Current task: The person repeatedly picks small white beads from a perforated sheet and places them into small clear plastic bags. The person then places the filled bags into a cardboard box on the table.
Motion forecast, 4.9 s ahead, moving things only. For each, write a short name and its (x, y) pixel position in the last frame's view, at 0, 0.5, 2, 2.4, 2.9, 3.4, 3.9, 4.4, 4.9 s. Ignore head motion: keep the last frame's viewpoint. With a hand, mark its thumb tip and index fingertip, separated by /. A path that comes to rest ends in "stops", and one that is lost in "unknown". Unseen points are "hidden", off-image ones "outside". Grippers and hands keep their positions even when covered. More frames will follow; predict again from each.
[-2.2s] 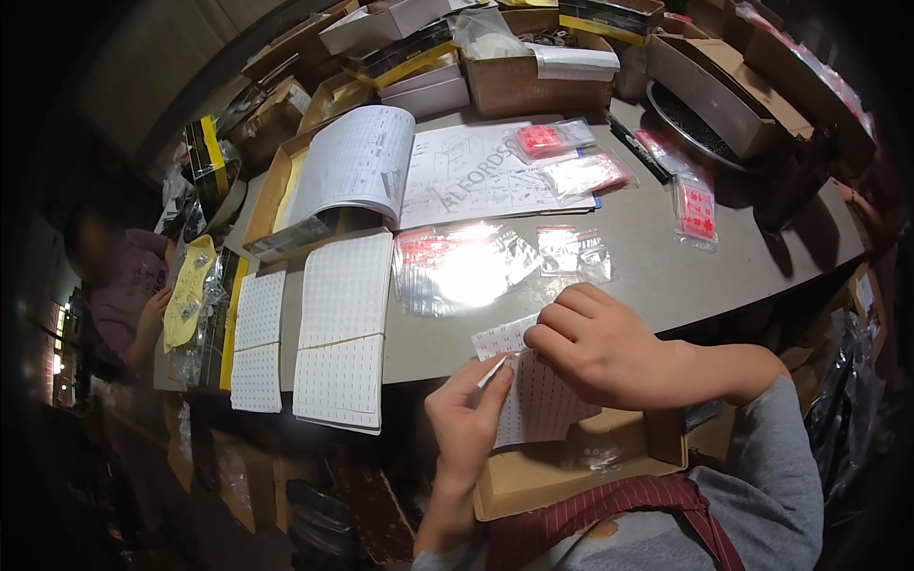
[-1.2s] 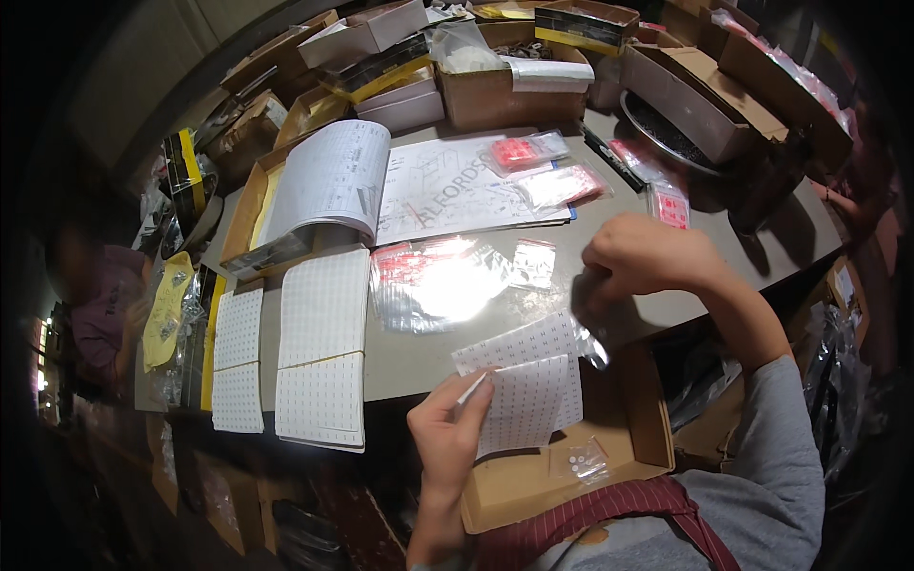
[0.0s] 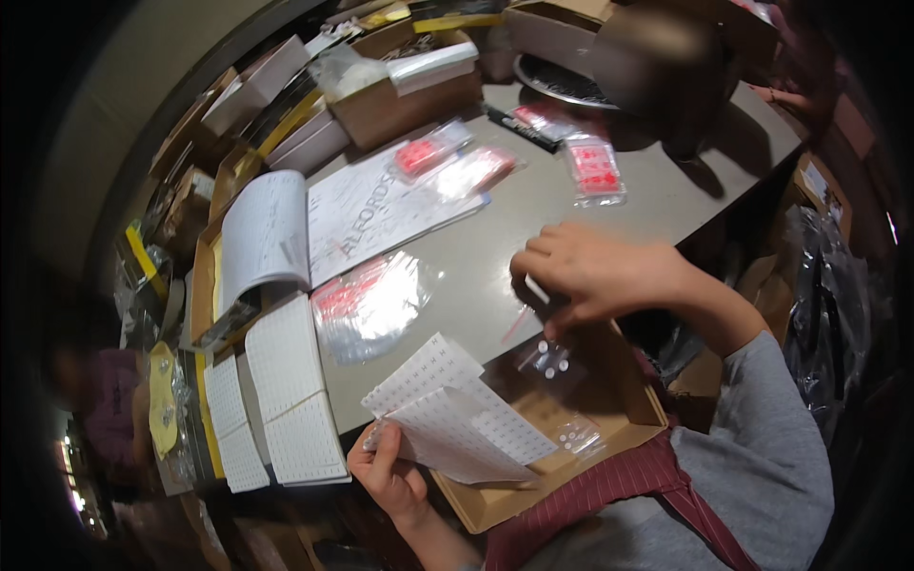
white printed label sheets: (454, 417) (506, 408) (502, 386) (497, 390) (502, 380) (503, 380) (505, 380) (497, 396) (501, 380)
small clear zip bag of white pieces: hidden hidden hidden hidden (414, 282) (460, 276) (460, 276) (460, 276) (488, 239)
small clear zip bag of white pieces: hidden hidden hidden hidden hidden hidden (438, 275) (457, 272) (457, 272)
left hand: (388, 426)/(396, 419) (440, 379)/(442, 373) (473, 375)/(469, 370) (468, 376)/(468, 368) (469, 369)/(471, 355) (467, 370)/(470, 357) (467, 372)/(469, 361) (456, 373)/(462, 362) (457, 370)/(462, 357)
right hand: (557, 330)/(530, 279) (517, 368)/(510, 340) (484, 334)/(450, 323) (475, 326)/(453, 322) (427, 276)/(418, 263) (427, 281)/(420, 269) (449, 270)/(448, 248) (501, 356)/(479, 348) (511, 241)/(508, 228)

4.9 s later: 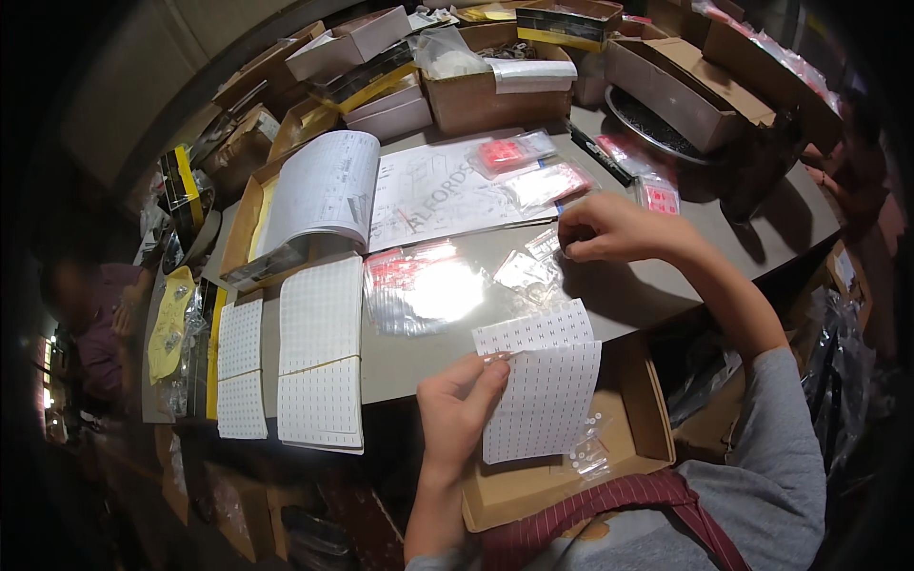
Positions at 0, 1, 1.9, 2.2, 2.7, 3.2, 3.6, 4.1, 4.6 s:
white printed label sheets: (540, 385) (541, 389) (501, 404) (518, 390) stops
small clear zip bag of white pieces: (551, 251) hidden (589, 432) (584, 426) (584, 426) hidden hidden hidden hidden
small clear zip bag of white pieces: (523, 276) (514, 277) (582, 453) hidden hidden hidden hidden hidden hidden
small clear zip bag of white pieces: hidden hidden hidden hidden hidden (472, 279) (496, 254) hidden hidden
small clear zip bag of white pieces: hidden hidden hidden hidden hidden hidden hidden (467, 281) (532, 276)
left hand: (501, 367)/(506, 356) (501, 371)/(505, 358) (440, 397)/(446, 377) (474, 383)/(478, 372) (468, 370)/(474, 363) stops
right hand: (574, 259)/(572, 246) (537, 275)/(528, 261) (622, 406)/(598, 398) (572, 350)/(563, 335) (562, 350)/(551, 336) (490, 281)/(492, 265) (508, 254)/(511, 236) (482, 274)/(474, 262) (549, 272)/(550, 250)

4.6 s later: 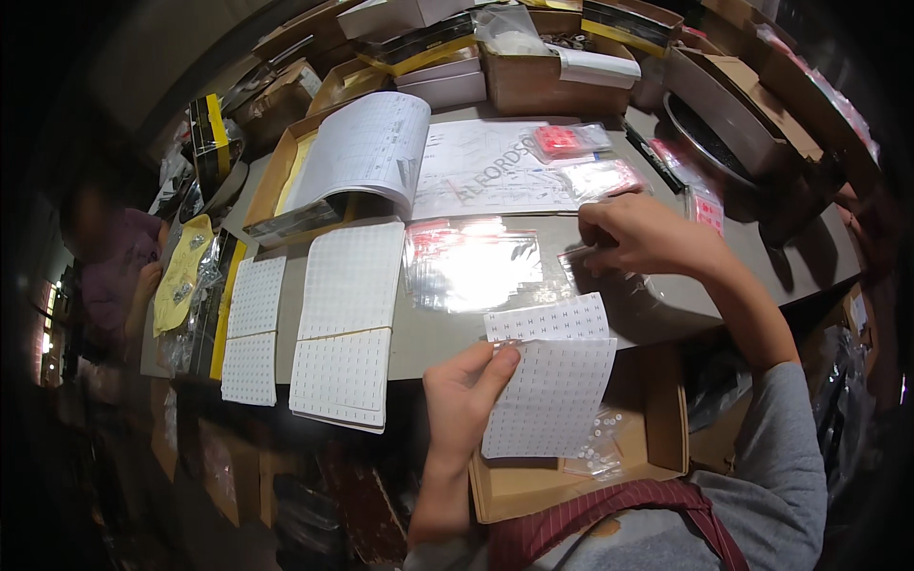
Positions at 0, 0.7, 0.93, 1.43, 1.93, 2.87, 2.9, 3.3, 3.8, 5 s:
white printed label sheets: (550, 380) (547, 382) (548, 385) (550, 388) (548, 393) (537, 391) (534, 395) (486, 402) (548, 378) (544, 370)
small clear zip bag of white pieces: hidden (621, 287) (621, 287) (621, 287) (621, 287) (621, 287) (621, 287) (575, 392) hidden hidden
small clear zip bag of white pieces: (580, 267) (578, 269) (575, 274) hidden hidden (584, 270) (584, 270) (561, 383) hidden hidden
left hand: (510, 354)/(516, 351) (508, 355)/(514, 349) (508, 359)/(514, 355) (513, 361)/(516, 357) (508, 364)/(511, 359) (478, 379)/(487, 360) (473, 383)/(482, 364) (406, 402)/(419, 380) (504, 364)/(510, 359) (505, 351)/(507, 347)
right hand: (596, 265)/(599, 243) (605, 303)/(603, 280) (586, 282)/(583, 266) (521, 313)/(532, 295) (527, 330)/(525, 310) (630, 276)/(609, 243) (628, 270)/(605, 240) (620, 415)/(599, 400) (605, 354)/(585, 314) (610, 325)/(601, 305)

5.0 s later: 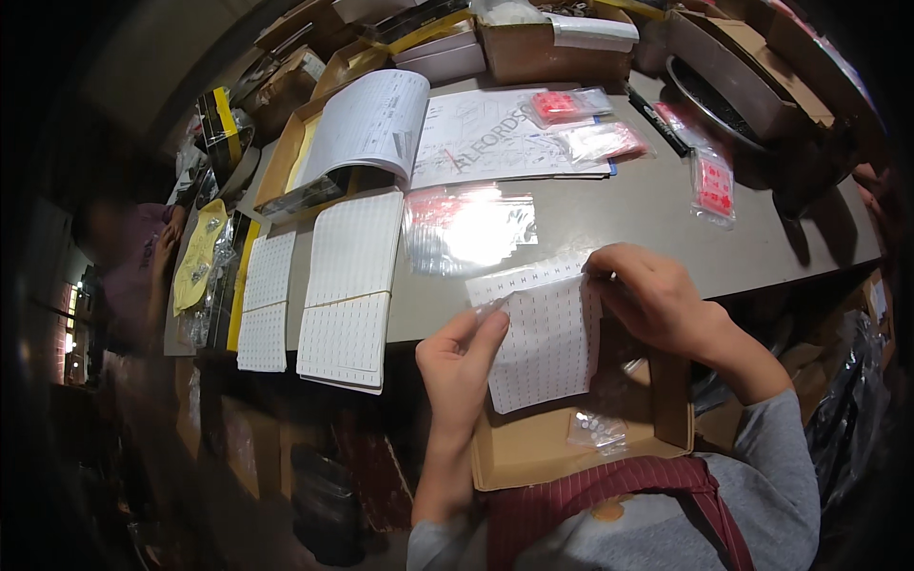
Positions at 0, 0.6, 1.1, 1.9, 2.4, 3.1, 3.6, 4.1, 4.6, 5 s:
white printed label sheets: (540, 334) (539, 334) (543, 336) (545, 335) (538, 344) (543, 336) (545, 337) (535, 356) (544, 339) (545, 342)
small clear zip bag of white pieces: (517, 221) (517, 221) (517, 222) (533, 217) hidden hidden hidden (624, 230) stops
small clear zip bag of white pieces: hidden hidden hidden hidden hidden (508, 227) (579, 226) stops
small clear zip bag of white pieces: hidden hidden hidden hidden hidden hidden hidden hidden (517, 231) (544, 229)
left hand: (501, 313)/(504, 310) (502, 316)/(503, 304) (503, 317)/(502, 306) (509, 324)/(508, 310) (506, 323)/(508, 315) (506, 320)/(510, 314) (506, 318)/(512, 312) (502, 323)/(509, 319) (508, 330)/(516, 317) (507, 335)/(515, 317)
right hand: (610, 290)/(599, 268) (611, 285)/(602, 270) (526, 226)/(525, 211) (542, 227)/(539, 199) (548, 302)/(523, 274) (510, 224)/(513, 214) (578, 229)/(586, 204) (520, 318)/(507, 295) (533, 234)/(531, 222) (562, 222)/(575, 201)

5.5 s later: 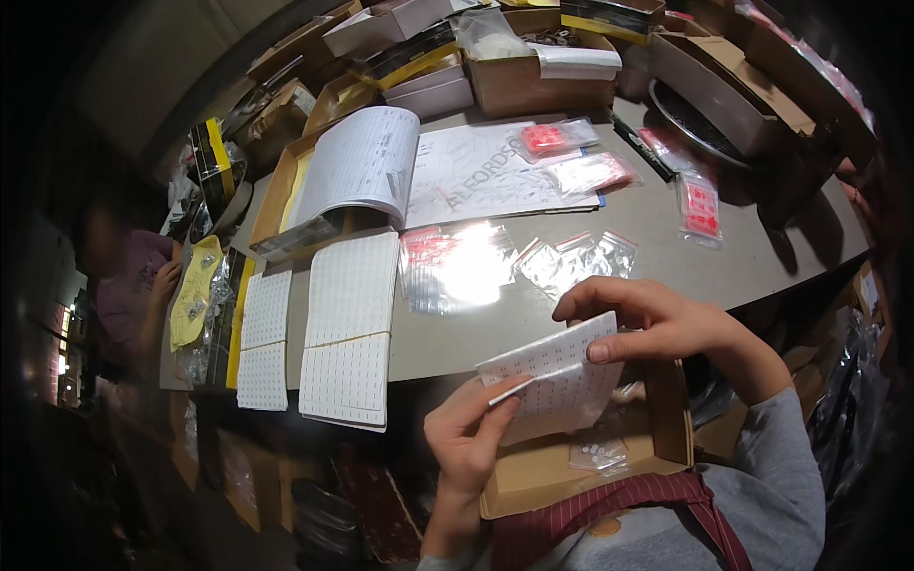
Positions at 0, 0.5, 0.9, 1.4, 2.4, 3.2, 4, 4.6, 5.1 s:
white printed label sheets: (554, 378) (580, 381) (597, 398) (575, 388) (552, 391) (548, 363) (530, 383) stops
small clear zip bag of white pieces: (614, 257) (614, 257) (614, 257) (614, 257) (614, 257) (614, 257) (614, 257) (579, 262) (613, 249)
small clear zip bag of white pieces: (576, 260) (576, 260) (576, 260) (576, 260) (576, 260) (576, 260) (576, 260) (576, 260) (598, 254)
left hand: (509, 401)/(517, 377) (538, 410)/(539, 391) (548, 409)/(551, 391) (528, 404)/(544, 379) (509, 389)/(517, 372) (490, 372)/(490, 353) (487, 363)/(489, 347) stops
right hand: (593, 356)/(567, 319) (609, 365)/(588, 310) (623, 349)/(614, 340) (619, 346)/(604, 321) (595, 360)/(581, 332) (584, 352)/(578, 338) (616, 254)/(615, 252) (612, 264)/(609, 253) (599, 252)/(601, 236)

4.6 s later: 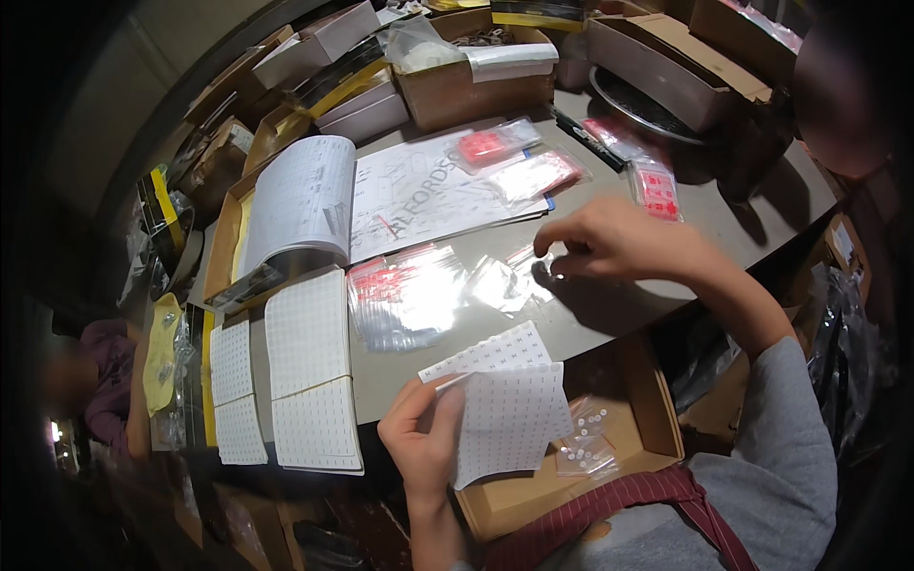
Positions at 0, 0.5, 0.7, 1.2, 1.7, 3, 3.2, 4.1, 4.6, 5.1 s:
small clear zip bag of white pieces: (533, 274) (567, 255) (567, 253) (622, 276) hidden hidden hidden hidden hidden hidden
small clear zip bag of white pieces: (511, 283) (553, 261) (556, 258) (562, 251) (569, 243) hidden hidden hidden hidden hidden
small clear zip bag of white pieces: (493, 285) (493, 285) (493, 285) (497, 284) (479, 304) hidden hidden hidden hidden hidden
left hand: (456, 391)/(456, 375) (457, 391)/(459, 376) (460, 392)/(460, 376) (459, 392)/(459, 374) (462, 390)/(461, 372) (468, 386)/(470, 367) (468, 384)/(469, 367) stops
right hand: (569, 270)/(564, 257) (553, 259)/(554, 242) (556, 261)/(555, 245) (522, 265)/(510, 247) (498, 319)/(479, 300) (561, 299)/(533, 286) (563, 298)/(534, 285) (562, 295)/(533, 280) (565, 293)/(533, 279) (560, 300)/(537, 286)

